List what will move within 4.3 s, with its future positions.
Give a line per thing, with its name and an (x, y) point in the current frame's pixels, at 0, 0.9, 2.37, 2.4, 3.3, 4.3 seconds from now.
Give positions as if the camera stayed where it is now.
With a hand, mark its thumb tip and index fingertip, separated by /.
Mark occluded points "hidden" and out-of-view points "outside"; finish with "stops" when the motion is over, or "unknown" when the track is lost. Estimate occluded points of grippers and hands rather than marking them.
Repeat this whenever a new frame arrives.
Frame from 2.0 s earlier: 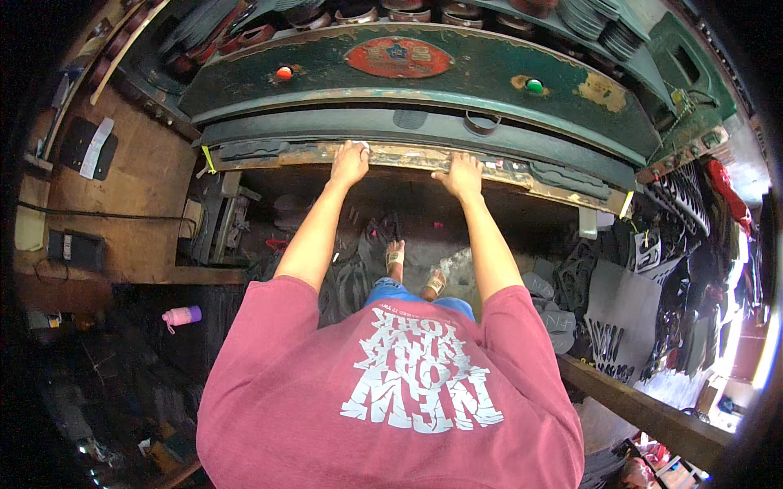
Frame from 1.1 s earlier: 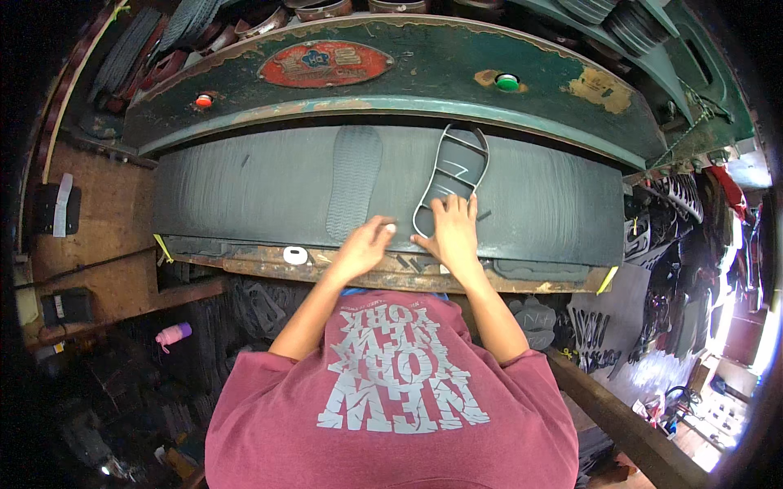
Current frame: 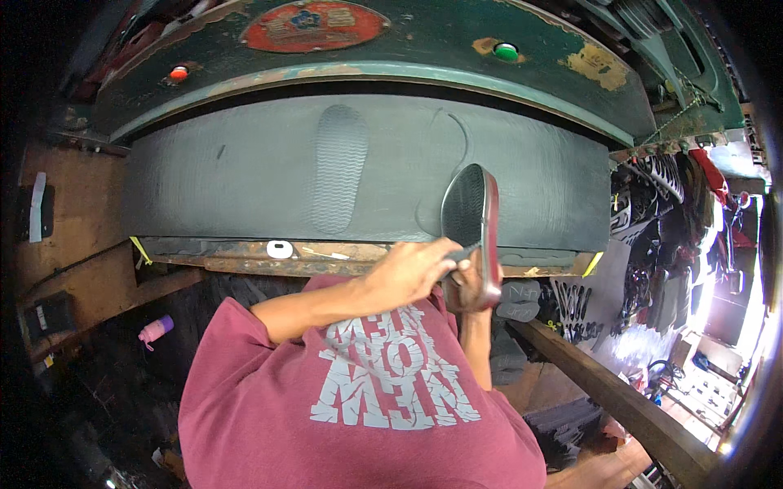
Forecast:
sole-shaped metal cutting die: (477, 235) (528, 204) (367, 163) stops
dark rubber sole marked 7/15: (462, 214) (241, 182) stops
left hand: (454, 267)/(457, 245) (344, 226)/(329, 191) (327, 209)/(335, 179) (328, 212)/(337, 179) (329, 220)/(340, 176) (329, 219)/(340, 178)
right hand: (463, 262)/(468, 275) (508, 216)/(514, 206) (384, 197)/(396, 151) (396, 195)/(410, 152) (379, 226)/(389, 173) (380, 224)/(388, 163)

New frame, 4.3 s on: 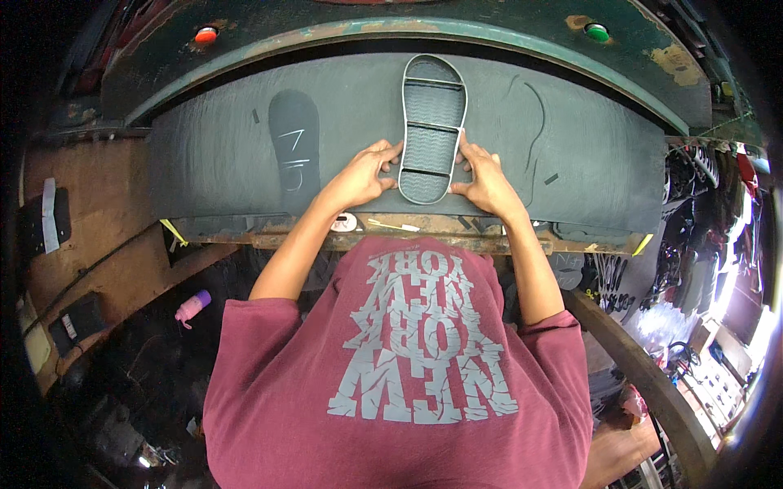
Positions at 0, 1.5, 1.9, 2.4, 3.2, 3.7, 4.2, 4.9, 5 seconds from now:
sole-shaped metal cutting die: (432, 128) (435, 127) (431, 129) (429, 129) (408, 157) stops
left hand: (395, 188)/(407, 145) (398, 195)/(407, 148) (392, 191)/(402, 148) (392, 187)/(403, 149) (155, 94)/(125, 91) (157, 173)/(129, 173) (153, 190)/(135, 191) (207, 206)/(192, 199) (276, 215)/(266, 209)
right hand: (450, 194)/(459, 130) (456, 192)/(458, 143) (451, 193)/(456, 142) (450, 195)/(456, 143) (628, 58)/(682, 67) (619, 142)/(674, 140) (605, 157)/(660, 151) (602, 141)/(657, 140) (605, 137)/(651, 135)

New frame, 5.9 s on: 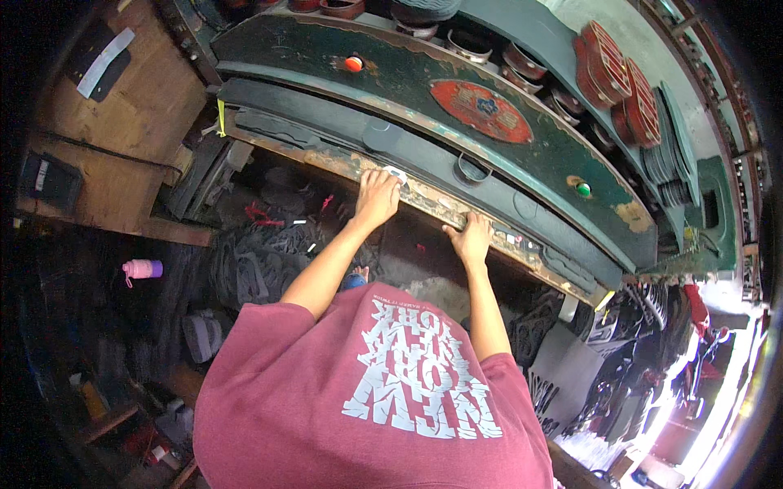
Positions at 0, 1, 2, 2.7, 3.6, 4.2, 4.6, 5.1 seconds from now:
sliding press table with grey cutting mat: (440, 174) (443, 171) (479, 145) stops
sole-shaped metal cutting die: (473, 167) (473, 167) (526, 182) (595, 250) (597, 250) (584, 241) stops
dark textured rubber sole: (482, 169) (482, 169) (507, 174) (386, 136) (489, 232) (383, 107) stops
left hand: (396, 187)/(397, 181) (391, 186)/(389, 182) (489, 179)/(483, 176) (377, 174)/(349, 159) (454, 238)/(478, 221) (411, 67)/(391, 57) outside outside
right hand: (445, 228)/(466, 215) (438, 237)/(459, 222) (530, 221)/(519, 204) (573, 261)/(591, 256) (579, 258)/(591, 253) (552, 253)/(568, 244) (552, 251)/(567, 246) (556, 248)/(571, 245)

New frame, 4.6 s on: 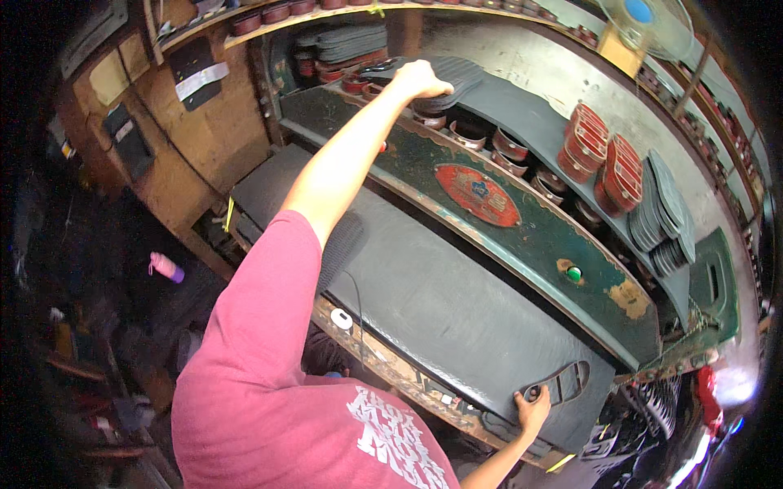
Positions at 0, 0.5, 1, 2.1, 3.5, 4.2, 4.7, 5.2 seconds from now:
sole-shaped metal cutting die: (554, 386) (556, 384) (558, 382) (509, 346) (454, 319) (457, 316) stops
grey wavy-tread rubber sole: hidden (454, 77) (452, 178) (412, 270) stops
left hand: (450, 91)/(425, 85) (462, 93)/(435, 76) (403, 243)/(384, 207) (403, 356)/(414, 325) (430, 322)/(432, 312) (423, 322)/(436, 313) (407, 333)/(431, 320) (411, 316)/(431, 302)
right hand: (516, 397)/(537, 391) (521, 394)/(540, 391) (518, 396)/(537, 393) (460, 370)/(483, 361) (439, 365)/(474, 333) (434, 366)/(470, 333) (434, 366)/(471, 334) (464, 369)/(490, 339)

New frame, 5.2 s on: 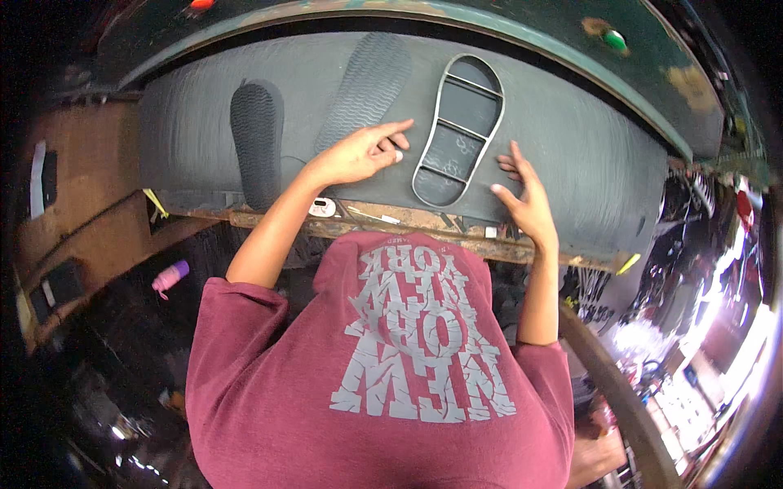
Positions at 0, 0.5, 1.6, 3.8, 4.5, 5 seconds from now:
sliding press table with grey cutting mat: (398, 128) (398, 128) (398, 128) (399, 70) (389, 75) (406, 101)
sole-shaped metal cutting die: (459, 130) (459, 130) (459, 130) (459, 130) (459, 130) (459, 90)
grey rubber sole marked 2/10: (456, 138) (456, 138) (456, 138) hidden hidden (461, 84)
left hand: (397, 158)/(413, 124) (269, 79)/(270, 53) (120, 156)/(100, 159) (341, 142)/(335, 132) (322, 141)/(316, 134) (341, 163)/(334, 166)
right hand: (495, 192)/(513, 142) (611, 107)/(629, 84) (619, 176)/(673, 188) (436, 168)/(460, 143) (423, 167)/(454, 135) (413, 151)/(435, 105)

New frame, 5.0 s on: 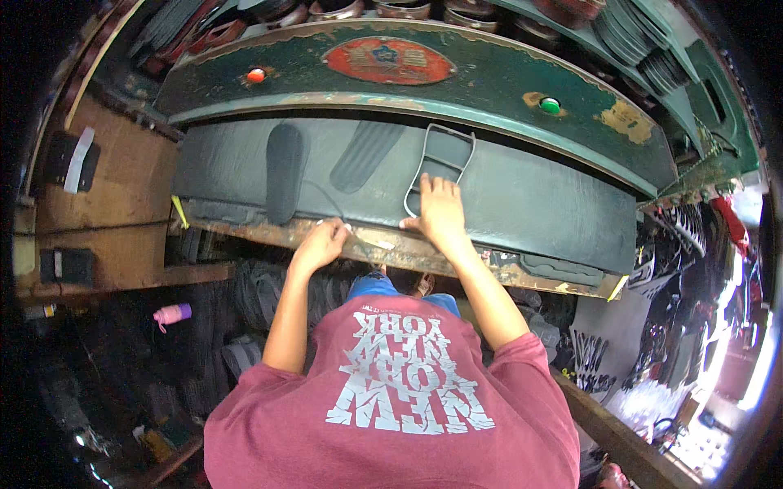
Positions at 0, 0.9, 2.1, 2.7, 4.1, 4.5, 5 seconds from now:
sliding press table with grey cutting mat: (404, 186) (412, 207) stops
sole-shaped metal cutting die: (440, 169) (501, 225) (579, 248) (569, 243) stops
grey rubber sole marked 2/10: (442, 164) (497, 216) (469, 204) (479, 226) (343, 195) (373, 184) (447, 259)
left hand: (347, 229)/(340, 232) (469, 261)/(472, 241) (431, 272)/(444, 259) (440, 280)/(438, 257) (336, 238)/(331, 238) (366, 228)/(340, 217) (404, 280)/(399, 257)
right hand: (405, 221)/(423, 182) (509, 248)/(500, 234) (570, 260)/(566, 264) (539, 259)/(543, 260) stops

